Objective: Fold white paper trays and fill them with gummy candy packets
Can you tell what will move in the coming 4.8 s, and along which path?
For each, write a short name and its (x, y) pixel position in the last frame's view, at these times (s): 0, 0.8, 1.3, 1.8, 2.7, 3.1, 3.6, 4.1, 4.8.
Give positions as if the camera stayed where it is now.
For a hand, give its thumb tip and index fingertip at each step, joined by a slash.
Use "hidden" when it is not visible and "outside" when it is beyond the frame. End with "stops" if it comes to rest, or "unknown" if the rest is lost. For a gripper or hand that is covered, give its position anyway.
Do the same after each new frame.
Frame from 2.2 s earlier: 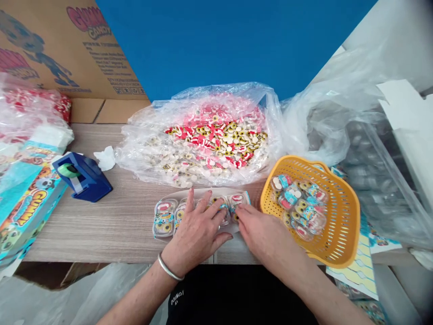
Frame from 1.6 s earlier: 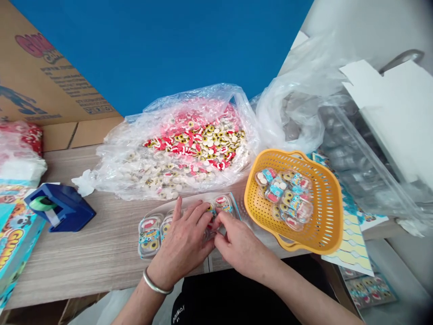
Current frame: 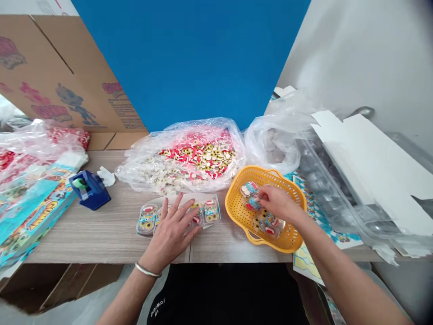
clear gummy candy packet: (256, 200) (211, 207) (212, 210) (212, 210) hidden hidden hidden hidden hidden
clear gummy candy packet: hidden hidden (266, 214) (238, 215) (209, 209) (209, 208) hidden hidden hidden
clear gummy candy packet: hidden hidden hidden hidden hidden hidden (265, 217) (209, 203) (212, 203)
left hand: (196, 224)/(200, 210) (215, 230)/(211, 215) (211, 226)/(212, 216) (194, 216)/(199, 201) (192, 216)/(200, 204) (196, 217)/(208, 211) (199, 219)/(213, 211) (200, 210)/(204, 203) (206, 212)/(207, 205)
right hand: (264, 199)/(261, 198) (216, 223)/(215, 218) (272, 216)/(274, 210) (239, 217)/(238, 213) (208, 217)/(214, 217) (214, 216)/(216, 214) (274, 221)/(276, 216) (213, 209)/(215, 208) (275, 221)/(269, 214)

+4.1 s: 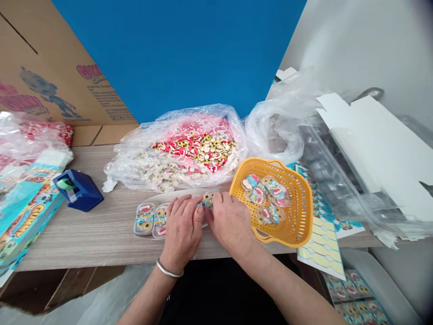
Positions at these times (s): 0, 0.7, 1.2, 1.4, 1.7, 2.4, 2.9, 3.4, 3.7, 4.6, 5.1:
clear gummy eyes-and-mouth candy packet: hidden hidden (262, 204) (271, 191) (265, 193) (249, 196) (246, 193) (224, 195) (233, 207) (219, 220) (221, 220)
blue candy label sticker: hidden hidden hidden hidden hidden (248, 195) (246, 192) (223, 193) (232, 204) (219, 224) (221, 223)
left hand: (200, 208)/(204, 200) (207, 210)/(207, 201) (187, 211)/(193, 203) (191, 214)/(196, 206) (250, 207)/(248, 186) (249, 184)/(250, 184) (244, 183)/(242, 183) (210, 172)/(237, 173) (235, 192)/(238, 184) (224, 211)/(228, 201) (216, 200)/(229, 200)
right hand: (214, 206)/(216, 205) (279, 213)/(272, 206) (257, 208)/(258, 200) (270, 200)/(269, 192) (265, 204)/(261, 193) (263, 202)/(256, 196) (277, 206)/(264, 198) (269, 215)/(261, 201) (269, 208)/(264, 195) (255, 201)/(244, 191) (251, 204)/(245, 203)

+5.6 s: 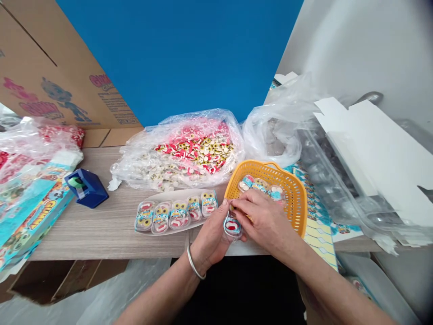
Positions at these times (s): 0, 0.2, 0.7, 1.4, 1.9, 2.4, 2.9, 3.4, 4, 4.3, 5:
clear gummy eyes-and-mouth candy packet: (233, 224) (232, 224) (227, 222) (224, 216) (226, 211) (227, 207) (228, 207) (233, 207) (235, 210) stops
blue candy label sticker: (232, 223) (231, 225) (226, 221) (221, 220) (230, 210) (230, 213) (253, 215) (243, 209) (241, 208) (238, 211) (237, 214)
left hand: (230, 199)/(242, 213) (230, 200)/(242, 205) (223, 200)/(234, 200) unknown
right hand: (236, 209)/(230, 208) (242, 211)/(235, 205) (250, 212)/(252, 221) (234, 229)/(224, 221) (225, 232)/(218, 231) (233, 229)/(226, 226) (252, 219)/(248, 214) (246, 210)/(245, 208) (247, 209)/(250, 214) (247, 208)/(251, 217) (246, 214)/(244, 213)

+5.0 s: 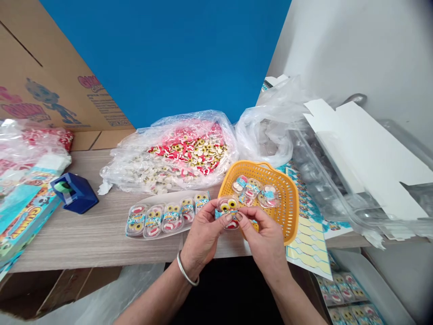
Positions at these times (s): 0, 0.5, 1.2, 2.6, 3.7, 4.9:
clear gummy eyes-and-mouth candy packet: (229, 213) (232, 215) (239, 220) (200, 201) (204, 205) (204, 205)
blue candy label sticker: (229, 215) (231, 216) (239, 221) hidden hidden hidden
left hand: (235, 216)/(228, 205) (239, 218)/(232, 208) (236, 219)/(234, 217) (178, 224)/(182, 215) (188, 217)/(190, 202) (189, 218)/(191, 196)
right hand: (238, 214)/(236, 214) (236, 217)/(235, 215) (244, 220)/(240, 219) (192, 208)/(188, 201) (247, 229)/(243, 227) (251, 231)/(246, 230)

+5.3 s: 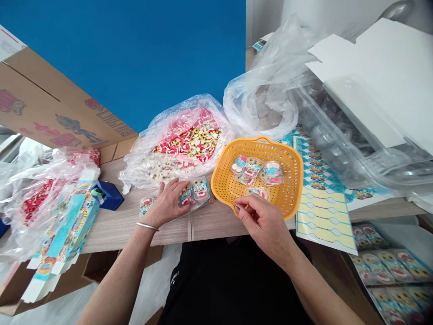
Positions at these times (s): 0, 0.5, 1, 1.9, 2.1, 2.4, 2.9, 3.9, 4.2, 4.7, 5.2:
left hand: (190, 203)/(190, 184) (190, 201)/(189, 184) (190, 200)/(189, 183) (190, 205)/(190, 184) (188, 202)/(189, 184) (187, 202)/(189, 183) (188, 204)/(190, 184) (190, 209)/(190, 184) (191, 209)/(193, 187) (184, 210)/(183, 185) (182, 214)/(182, 191)
right hand: (240, 208)/(236, 208) (240, 208)/(236, 207) (240, 208)/(236, 207) (240, 207)/(235, 206) (240, 207)/(236, 206) (239, 208)/(235, 206) (240, 207)/(235, 206) (200, 191)/(196, 188) (196, 193)/(193, 189) (191, 201)/(186, 197) (193, 200)/(187, 198)

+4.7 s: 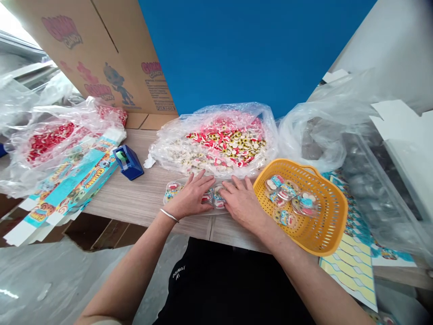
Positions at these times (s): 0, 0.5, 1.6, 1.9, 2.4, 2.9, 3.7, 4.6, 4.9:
clear gummy candy packet: (286, 218) (286, 218) (286, 218) (286, 218) (286, 218) (286, 218) hidden (297, 207) (231, 196)
left hand: (212, 207)/(219, 182) (209, 209)/(216, 187) (213, 206)/(217, 189) (217, 212)/(219, 180) (203, 206)/(210, 190) (206, 205)/(209, 186) (208, 206)/(212, 186) (218, 204)/(218, 188) (214, 199)/(217, 185)
right hand: (226, 200)/(220, 195) (229, 200)/(219, 196) (227, 200)/(220, 195) (226, 199)/(220, 194) (226, 198)/(220, 195) (226, 200)/(219, 199) (276, 200)/(261, 190) (301, 208)/(300, 212) (240, 194)/(237, 193)

